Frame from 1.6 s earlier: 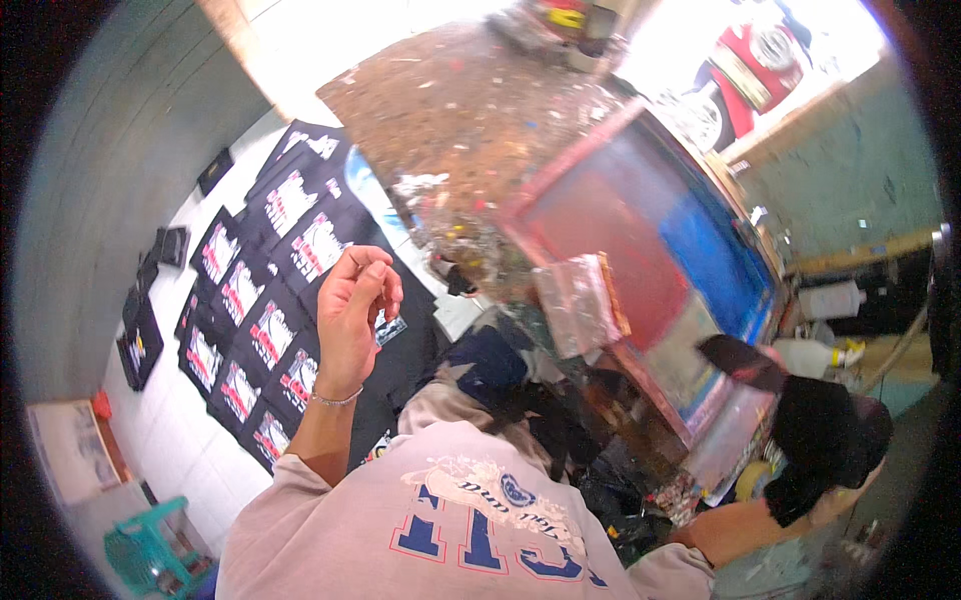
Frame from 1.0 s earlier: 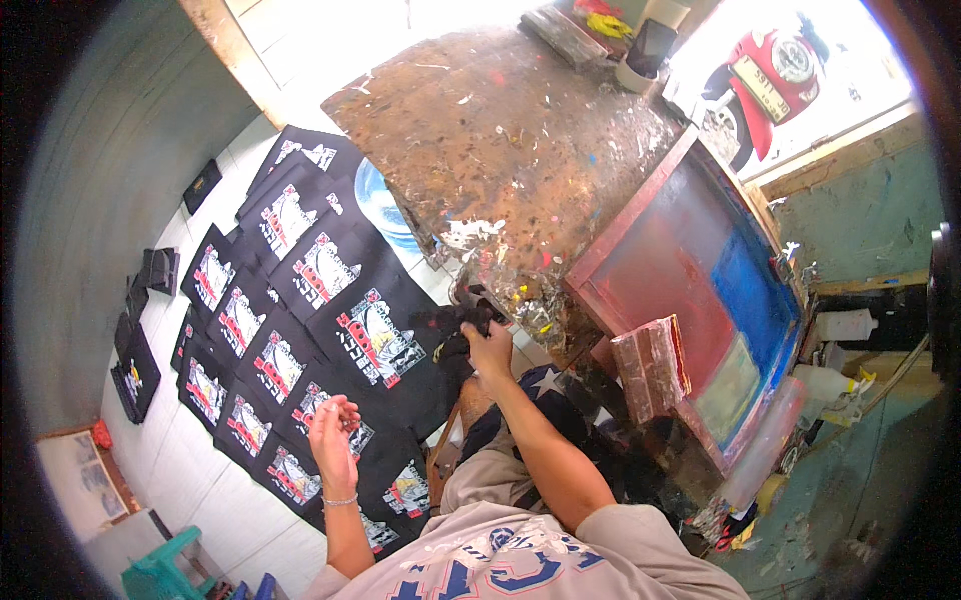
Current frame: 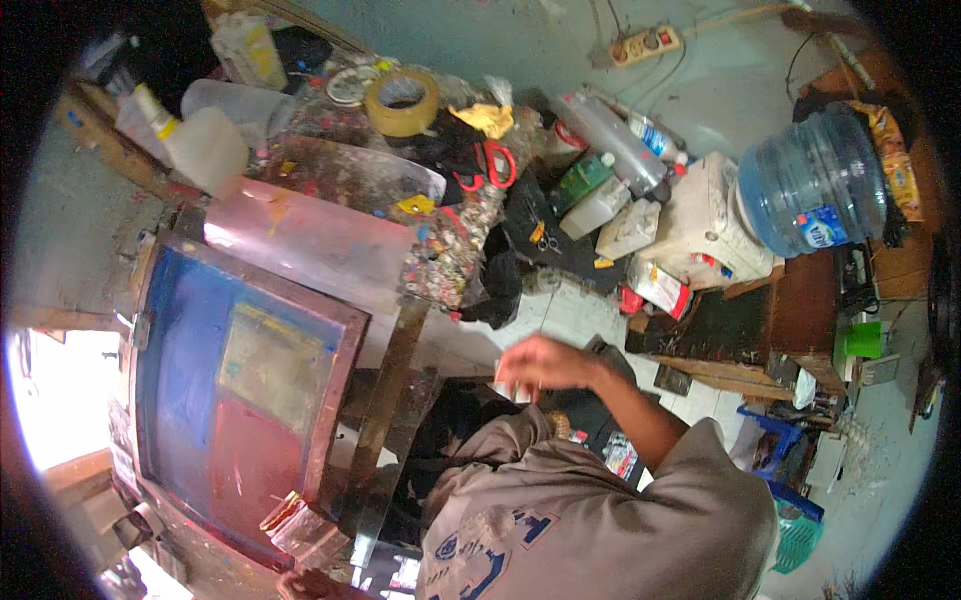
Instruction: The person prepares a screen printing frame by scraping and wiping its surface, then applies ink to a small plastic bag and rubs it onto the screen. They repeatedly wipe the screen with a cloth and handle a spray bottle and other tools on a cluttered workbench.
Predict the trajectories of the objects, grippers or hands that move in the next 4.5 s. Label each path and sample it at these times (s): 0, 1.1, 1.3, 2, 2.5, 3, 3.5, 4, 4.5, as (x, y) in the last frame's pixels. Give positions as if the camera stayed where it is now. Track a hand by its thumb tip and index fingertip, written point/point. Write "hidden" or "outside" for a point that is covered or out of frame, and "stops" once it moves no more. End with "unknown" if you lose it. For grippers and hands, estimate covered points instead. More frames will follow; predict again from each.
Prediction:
red fabric scrap: hidden hidden hidden hidden (507, 270) (501, 294) hidden hidden hidden
left hand: (285, 586)/(304, 577) (258, 596)/(269, 590) (257, 595)/(267, 591) outside/(263, 599) (289, 580)/(308, 573) (305, 595)/(316, 588) outside outside outside
right hand: (497, 376)/(491, 381) (465, 277)/(468, 276) (465, 284)/(467, 282) (486, 307)/(486, 302) (520, 267)/(515, 257) (476, 287)/(476, 279) (459, 290)/(458, 281) (420, 300)/(419, 291) (425, 305)/(423, 297)

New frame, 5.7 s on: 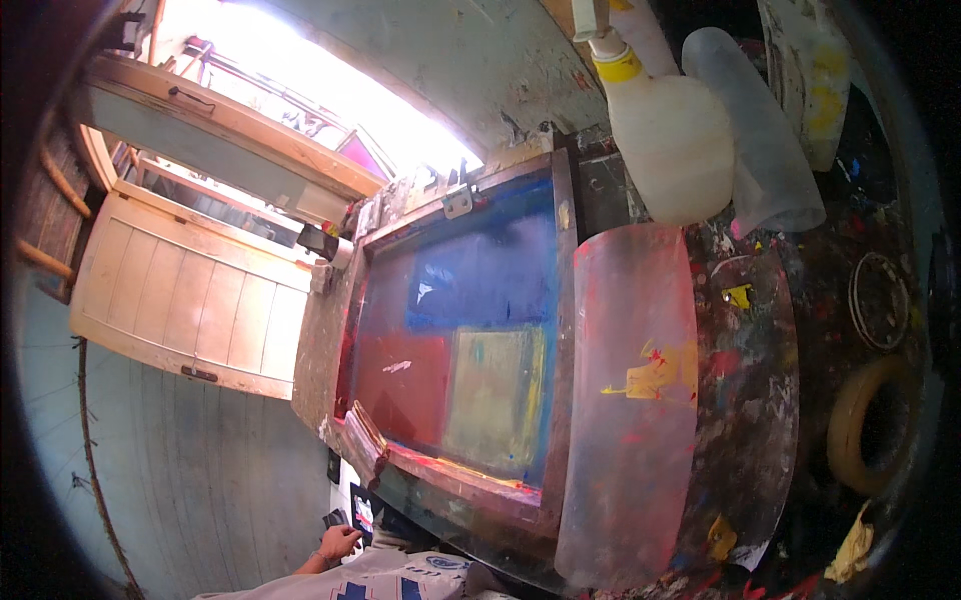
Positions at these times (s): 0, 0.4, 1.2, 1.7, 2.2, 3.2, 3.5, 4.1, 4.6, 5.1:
red fabric scrap: hidden hidden outside (624, 595) (655, 575) hidden hidden hidden hidden hidden
small black rag: hidden hidden (677, 580) (634, 580) (608, 583) (422, 541) (402, 416) (426, 214) (453, 241) (502, 458)
white spray bottle with yellow trigger: (665, 138) (665, 138) (665, 138) (665, 138) (665, 138) (665, 138) (665, 138) (671, 133) outside outside
left hand: (362, 535)/(359, 540) (367, 502)/(366, 503) outside outside (584, 595)/(589, 586) (411, 543)/(425, 526) (380, 419)/(395, 389) (406, 219)/(424, 196) (436, 248)/(455, 212) (478, 434)/(513, 432)
right hand: (684, 491)/(698, 484) (687, 528)/(704, 523) outside (647, 598)/(652, 585) (662, 583)/(672, 575) (428, 557)/(417, 541) (390, 441)/(410, 395) (616, 15)/(631, 16) unknown

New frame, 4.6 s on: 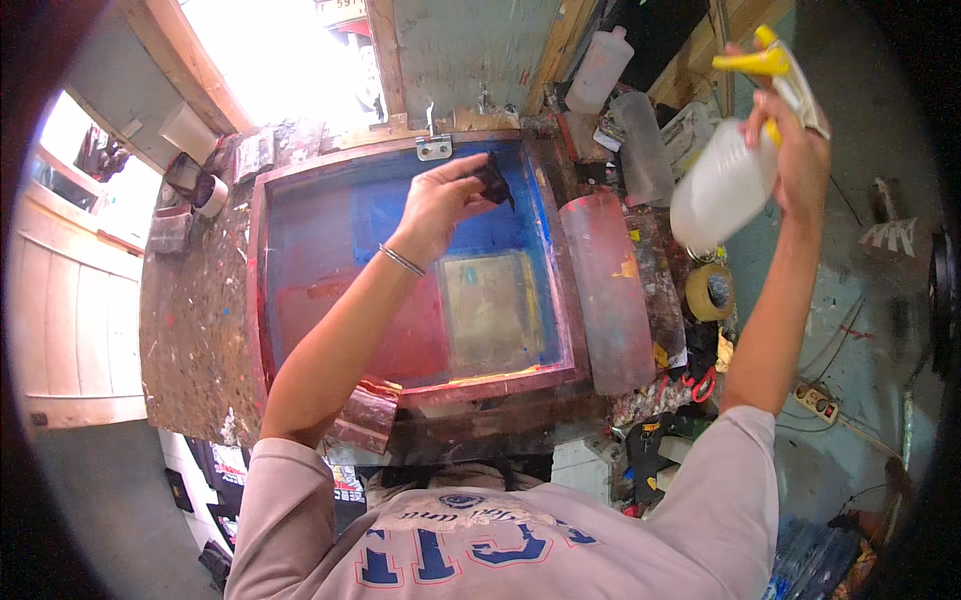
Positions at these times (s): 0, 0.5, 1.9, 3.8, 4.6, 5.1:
small black rag: (493, 181) (546, 344) (524, 350) (457, 342) (429, 334) (434, 326)
white spray bottle with yellow trigger: (731, 172) (644, 446) (610, 432) (631, 433) (609, 159) (601, 161)
left hand: (483, 184)/(489, 159) (528, 330)/(545, 325) (506, 336)/(523, 324) (434, 331)/(444, 312) (406, 329)/(418, 307) (421, 319)/(428, 300)
right hand: (758, 102)/(747, 77) (615, 411)/(589, 386) (564, 402)/(556, 384) (650, 398)/(649, 353) (624, 90)/(646, 87) (612, 176)/(639, 161)

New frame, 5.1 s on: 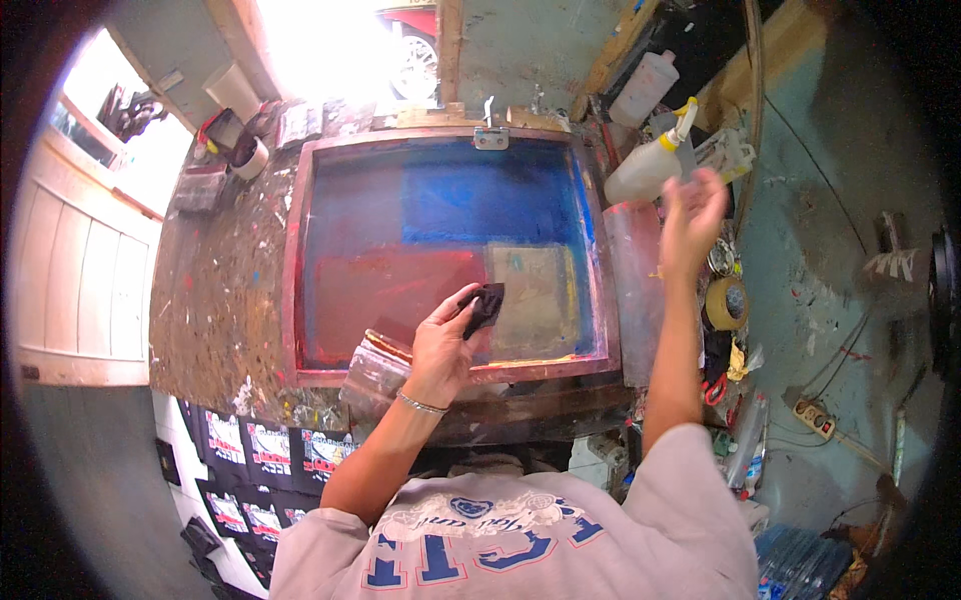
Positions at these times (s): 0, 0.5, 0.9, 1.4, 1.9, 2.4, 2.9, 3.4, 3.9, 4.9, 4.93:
small black rag: (483, 307) (512, 354) (404, 310) (423, 353) (380, 340) (391, 342) (419, 356) (443, 344) (459, 373) (447, 356) (438, 356)
ink-stained squeegee: (378, 375) (378, 375) (408, 365) (405, 370) (409, 376) (405, 371) stops
left hand: (473, 299)/(479, 282) (453, 388)/(469, 377) (454, 414)/(376, 360) (443, 411)/(382, 362) stops
right hand: (664, 188)/(685, 178) (495, 362)/(492, 343) (397, 328)/(392, 306) (433, 365)/(414, 359) (403, 353)/(388, 348) (409, 355)/(396, 349) (426, 362)/(413, 354) (459, 357)/(439, 344) (467, 369)/(453, 357) (463, 360)/(445, 347) (457, 358)/(438, 345)

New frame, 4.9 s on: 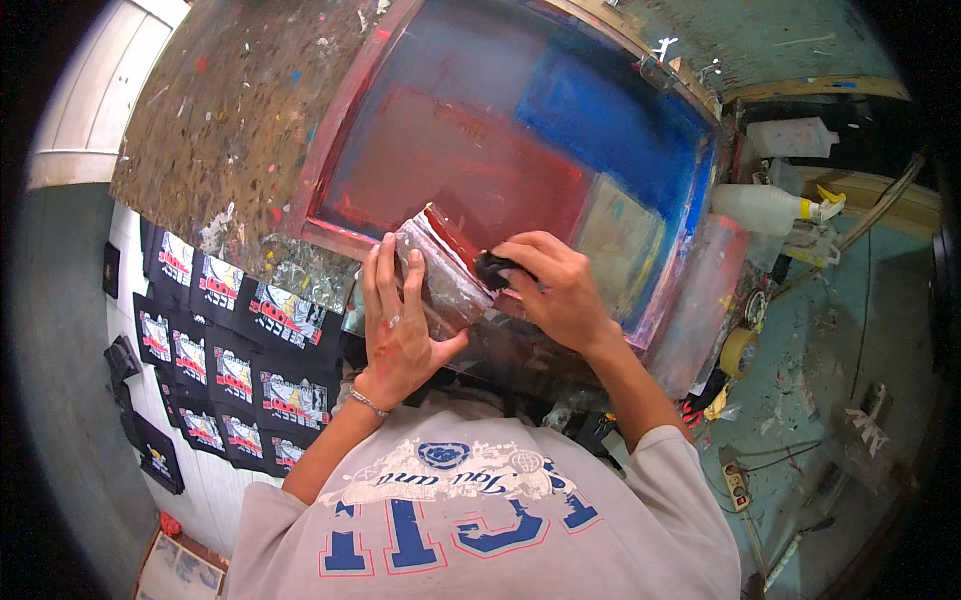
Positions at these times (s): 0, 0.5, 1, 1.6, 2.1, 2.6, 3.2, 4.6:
small black rag: (494, 270) (485, 273) (483, 268) (484, 279) (475, 272) (477, 269) (453, 234) (435, 221)
right hand: (515, 282)/(503, 258) (502, 283)/(492, 263) (500, 289)/(494, 269) (496, 284)/(486, 263) (494, 290)/(483, 267) (486, 270)/(476, 253) (464, 241)/(457, 227) (451, 220)/(426, 217)

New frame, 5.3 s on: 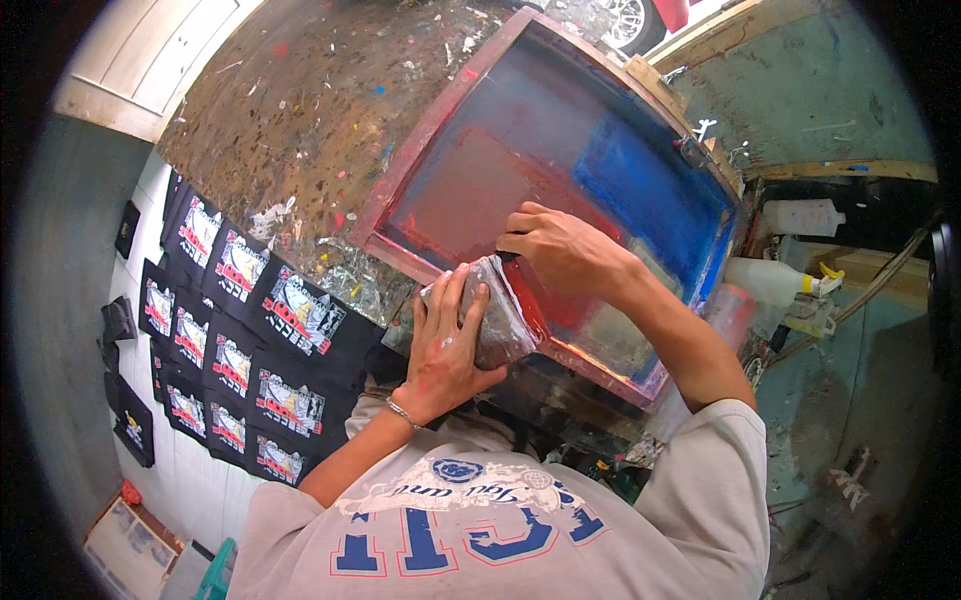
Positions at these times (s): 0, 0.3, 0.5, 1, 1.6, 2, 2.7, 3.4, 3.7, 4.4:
small black rag: (576, 261) (609, 264) (622, 288) (540, 301) (584, 314) (564, 282) (554, 257) (529, 296) (530, 276) (507, 250)
ink-stained squeegee: (497, 310) (505, 308) (507, 298) (490, 292) (492, 293) stops
left hand: (495, 370)/(485, 286) (499, 369)/(489, 287) (512, 352)/(481, 279) (511, 333)/(470, 276) (508, 335)/(474, 275) (501, 347)/(474, 274) stops
right hand: (528, 263)/(506, 253) (607, 270)/(595, 258) (621, 286)/(619, 276) (544, 310)/(548, 287) (582, 316)/(581, 298) (575, 275)/(568, 258) (559, 253)/(543, 241) (530, 321)/(524, 301) (540, 292)/(522, 284) (514, 260)/(504, 252)

